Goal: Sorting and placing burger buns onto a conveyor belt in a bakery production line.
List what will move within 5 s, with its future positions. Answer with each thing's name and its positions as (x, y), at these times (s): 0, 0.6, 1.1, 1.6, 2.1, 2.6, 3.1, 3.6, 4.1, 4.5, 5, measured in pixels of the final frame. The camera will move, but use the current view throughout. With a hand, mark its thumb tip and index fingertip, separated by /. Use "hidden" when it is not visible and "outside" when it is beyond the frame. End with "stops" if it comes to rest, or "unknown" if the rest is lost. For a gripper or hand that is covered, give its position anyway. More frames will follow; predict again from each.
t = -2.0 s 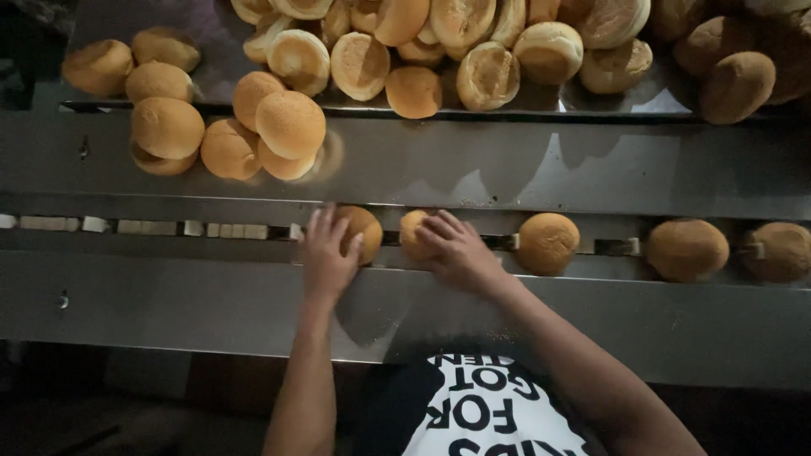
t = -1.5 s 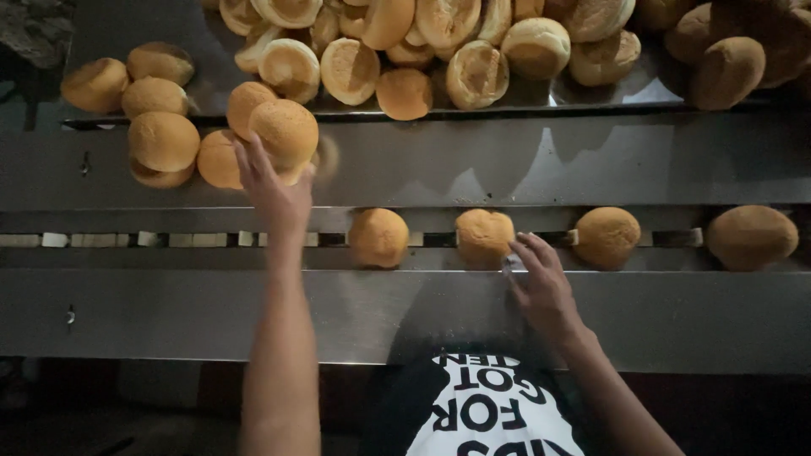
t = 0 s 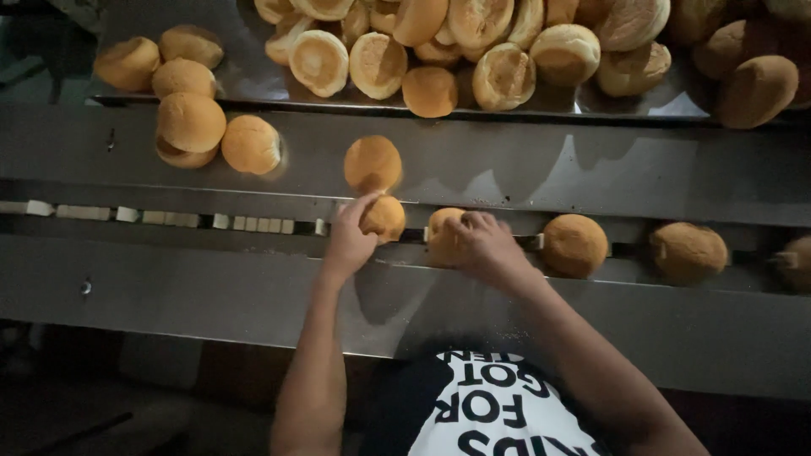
golden bun: (450, 236) (608, 214) (608, 214) (608, 214) (608, 214) (608, 214) hidden hidden hidden hidden hidden
golden bun: (383, 218) (361, 252) (386, 215) (436, 163) stops
golden bun: (373, 165) (409, 190) (475, 233) (533, 184) (533, 184) (533, 184) (533, 184) (533, 184) (533, 184) hidden hidden
golden bun: (251, 144) (251, 144) (251, 144) (251, 144) (397, 172) (443, 215) (480, 244) outside stops
golden bun: (190, 122) (190, 122) (190, 122) (190, 122) (362, 142) (377, 164) (396, 212) (370, 237) (388, 230) (805, 265) (805, 265)
golden bun: (185, 153) (185, 153) (185, 153) hidden hidden hidden (427, 214) (506, 239) (522, 237) (809, 246) (809, 246)
left hand: (369, 240)/(378, 197) (356, 272)/(367, 228) (395, 238)/(384, 215) (187, 96)/(120, 90) (374, 140)/(341, 132) (378, 157)/(350, 151) (395, 198)/(379, 191) (363, 227)/(348, 219) (408, 242)/(379, 220) (455, 195)/(433, 152) (475, 121)/(473, 89)
right hand: (459, 267)/(446, 222) (421, 211)/(407, 180) (476, 267)/(480, 234) (535, 280)/(548, 239) (466, 255)/(474, 212) (442, 257)/(430, 228) (466, 260)/(468, 206) (490, 270)/(498, 212) (485, 253)/(491, 225) (592, 202)/(614, 172) (585, 86)/(596, 58)

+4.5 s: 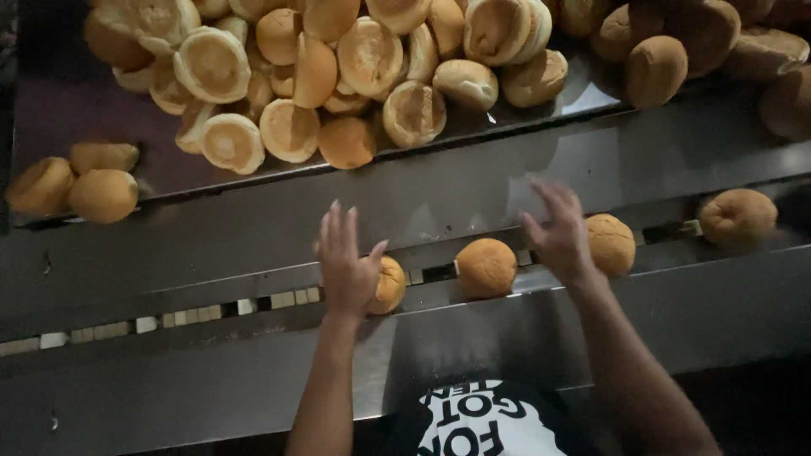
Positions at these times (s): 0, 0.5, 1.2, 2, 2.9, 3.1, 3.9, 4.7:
golden bun: (498, 28) (504, 30) (483, 154) (468, 304) (557, 392) (557, 392) (557, 392) hidden
golden bun: (314, 71) (314, 71) (318, 220) (401, 298) (500, 282) stops
golden bun: (347, 142) (347, 142) (347, 253) (338, 251) (366, 302) (378, 307) (367, 408) (367, 408)
golden bun: (413, 114) (413, 114) (413, 114) (413, 114) (413, 114) (424, 156) (392, 287) (436, 299)
golden bun: hidden hidden (284, 229) (284, 229) (284, 229) (284, 229) (304, 244) (226, 351)
left hand: (385, 242)/(352, 207) (395, 159)/(383, 130) (321, 246)/(309, 234) (386, 296)/(377, 298) (369, 312)/(374, 283) (415, 304)/(396, 269) (331, 250)/(306, 225) (241, 327)/(245, 321)
right hand: (521, 215)/(532, 183) (491, 100)/(493, 72) (486, 174)/(485, 159) (487, 274)/(485, 245) (447, 205)/(441, 167) (421, 189)/(422, 142) (420, 284)/(418, 266) (458, 268)/(459, 235)

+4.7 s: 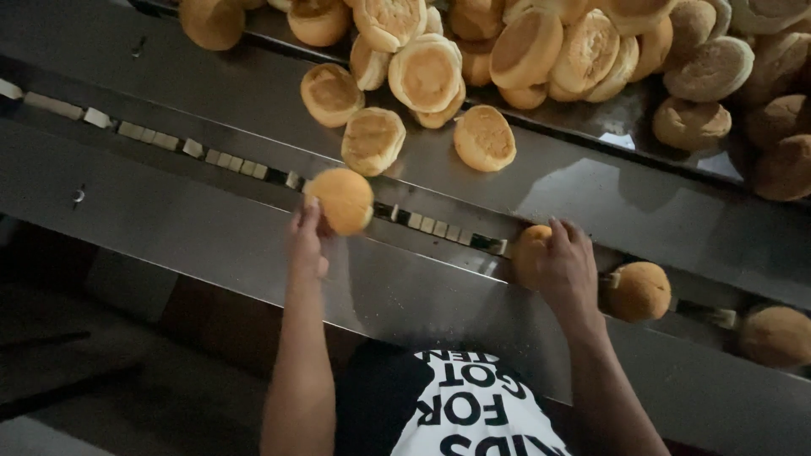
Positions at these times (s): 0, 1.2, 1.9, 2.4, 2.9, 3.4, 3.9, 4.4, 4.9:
golden bun: (537, 257) (740, 312) (740, 312) hidden hidden hidden hidden hidden hidden
golden bun: (340, 201) (624, 268) (624, 268) (624, 268) (624, 268) (624, 268) hidden hidden hidden
golden bun: (373, 141) (443, 159) (326, 185) (672, 265) stops
golden bun: (331, 95) (331, 95) (344, 109) (419, 145) (582, 250) (782, 313) stops
golden bun: (426, 72) (426, 72) (426, 72) (426, 72) (480, 96) (513, 180) (410, 208) (383, 231) (363, 205)
golden bun: hidden (459, 118) (459, 118) (459, 118) (459, 118) (575, 209) (547, 248) (580, 267) (580, 267)
golden bun: (390, 18) (390, 18) (390, 18) (390, 18) (390, 18) (510, 136) (422, 198) (422, 198) (456, 217)
left hand: (314, 198)/(310, 197) (425, 179)/(416, 158) (302, 191)/(319, 197) (355, 162)/(337, 140) (491, 124)/(443, 71) (476, 181)/(475, 169) (348, 211)/(360, 193) (332, 229)/(341, 211) (339, 207)/(326, 195)
right hand: (536, 248)/(551, 220) (585, 257)/(602, 244) (367, 162)/(354, 119) (448, 172)/(442, 161) (553, 267)/(548, 252) (529, 261)/(554, 213) (528, 237)/(528, 210) (459, 233)/(460, 206) (464, 236)/(464, 226)

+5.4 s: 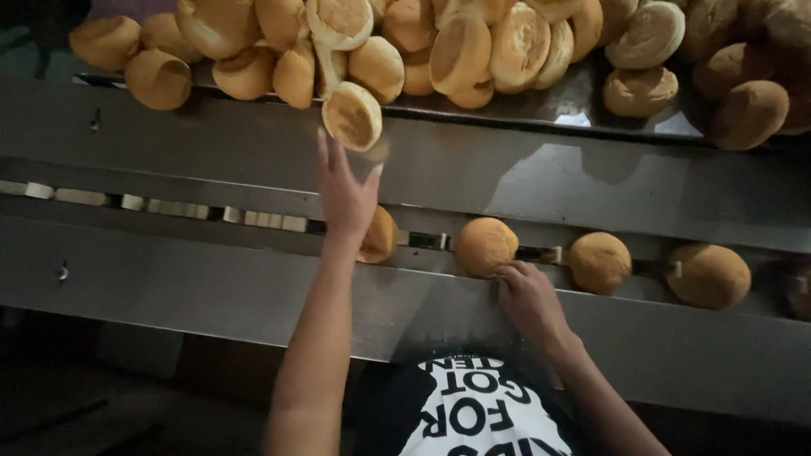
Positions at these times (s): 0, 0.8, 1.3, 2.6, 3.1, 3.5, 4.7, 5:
golden bun: (352, 115) (487, 228) (413, 239) (638, 258) (638, 258) (638, 258) hidden hidden
golden bun: hidden (360, 132) (366, 150) (531, 239) stops
golden bun: hidden (344, 81) (344, 81) (364, 128) (479, 216) (484, 244) (553, 234) (553, 234)
golden bun: hidden (338, 12) (338, 12) (338, 12) (426, 185) (396, 174) (807, 259) (807, 259)
golden bun: (376, 68) (376, 68) (376, 68) (376, 68) (376, 68) (376, 68) (385, 138) (365, 200)
golden bun: hidden (294, 122) (294, 122) (294, 122) (294, 122) (294, 122) (294, 122) (318, 129)
left hand: (379, 167)/(336, 129) (455, 219)/(445, 189) (379, 172)/(358, 150) (370, 160)/(351, 125) (435, 244)/(442, 195) (406, 198)/(388, 179) (324, 144)/(280, 108) (326, 154)/(301, 127)
right hand: (500, 284)/(493, 273) (484, 243)/(508, 192) (421, 263)/(430, 219) (478, 260)/(488, 234) (476, 224)/(484, 203) (483, 270)/(497, 225) (419, 179)/(428, 144) (421, 230)/(424, 219)

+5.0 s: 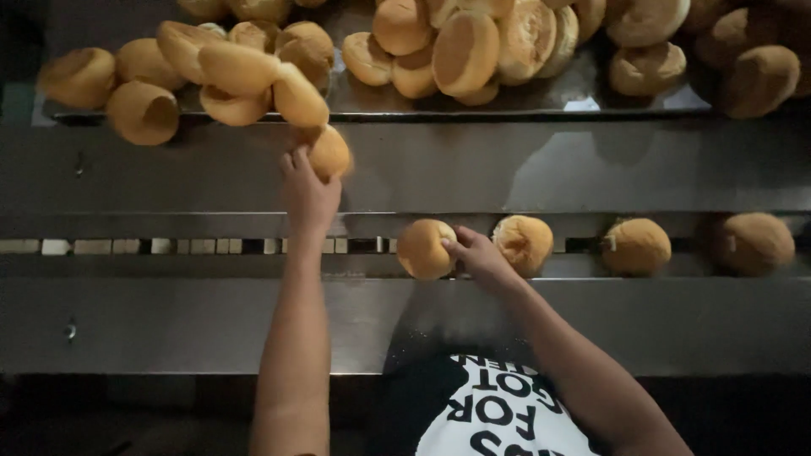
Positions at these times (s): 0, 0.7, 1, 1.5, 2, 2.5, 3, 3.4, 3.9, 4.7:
golden bun: (427, 248) outside outside outside outside outside outside outside outside hidden
golden bun: (327, 152) (459, 238) (695, 274) stops
golden bun: (465, 53) (465, 53) (475, 50) (487, 199) (378, 256) (391, 248) (743, 256) stops
golden bun: hidden outside outside (537, 151) (551, 215) (480, 248) outside stops
golden bun: (299, 96) (299, 96) (299, 96) (299, 96) (299, 96) (299, 96) (409, 166) (505, 207) (504, 173) (531, 264)
golden bun: (238, 68) (238, 68) (238, 68) (238, 68) (238, 68) (238, 68) (341, 159) (469, 180) (458, 107) (446, 87)
golden bun: (188, 51) (188, 51) (188, 51) (188, 51) (188, 51) (188, 51) (285, 125) (427, 152) (408, 105) (511, 175)
left hand: (334, 174)/(304, 149) (433, 241)/(415, 217) (506, 80)/(469, 18) (492, 224)/(512, 190) (362, 261)/(343, 220) (374, 232)/(352, 219) (406, 173)/(375, 171) (474, 179)/(446, 196) (462, 87)/(447, 86) (436, 94)/(420, 75)
right hand: (442, 241)/(442, 229) (530, 247)/(529, 228) (559, 264)/(559, 239) (541, 243)/(566, 198) (582, 201)/(571, 213) (504, 273)/(501, 239) (515, 273)/(526, 219) (491, 233)/(491, 193) (560, 218)/(580, 173) (510, 273)/(535, 174)

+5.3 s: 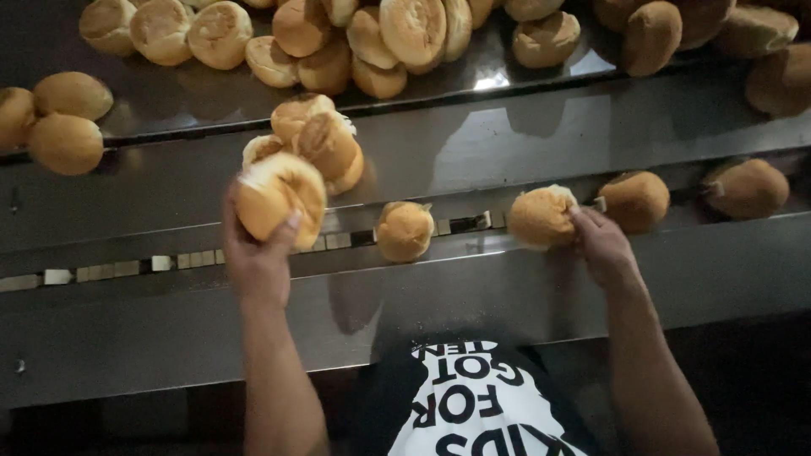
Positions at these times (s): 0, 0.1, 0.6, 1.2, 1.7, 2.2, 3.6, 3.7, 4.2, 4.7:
golden bun: (279, 200) (299, 221) (382, 236) (729, 168) (729, 168) (729, 168) (729, 168) (729, 168) (729, 168) hidden
golden bun: (542, 217) (564, 209) (608, 210) (608, 210) (608, 210) (608, 210) hidden hidden hidden hidden
golden bun: (328, 143) (328, 143) (328, 143) (369, 116) (460, 239) (608, 203) stops
golden bun: (299, 117) (299, 117) (299, 117) (321, 98) (407, 241) (345, 237) (519, 215) stops
golden bun: (345, 175) (345, 175) (345, 175) (345, 175) (345, 175) (345, 175) (414, 231) (417, 230) (449, 230) (506, 205)
golden bun: (261, 152) (261, 152) (261, 152) (261, 152) (261, 152) (261, 152) (290, 247) (298, 243) (356, 234) (356, 234)
left hand: (296, 215)/(243, 177) (322, 240)/(268, 198) (378, 236)/(360, 209) (346, 200)/(324, 171) (411, 262)/(408, 227) (371, 262)/(361, 233) (261, 253)/(246, 245) (302, 248)/(290, 239) (345, 203)/(336, 189) (444, 8)/outside
right hand: (572, 212)/(567, 210) (593, 204)/(603, 196) (558, 197)/(558, 191) (375, 137)/(376, 102) (479, 242)/(462, 218) (478, 223)/(493, 200) (426, 218)/(433, 202) (428, 224)/(432, 206) (478, 225)/(475, 217) (514, 208)/(516, 193)

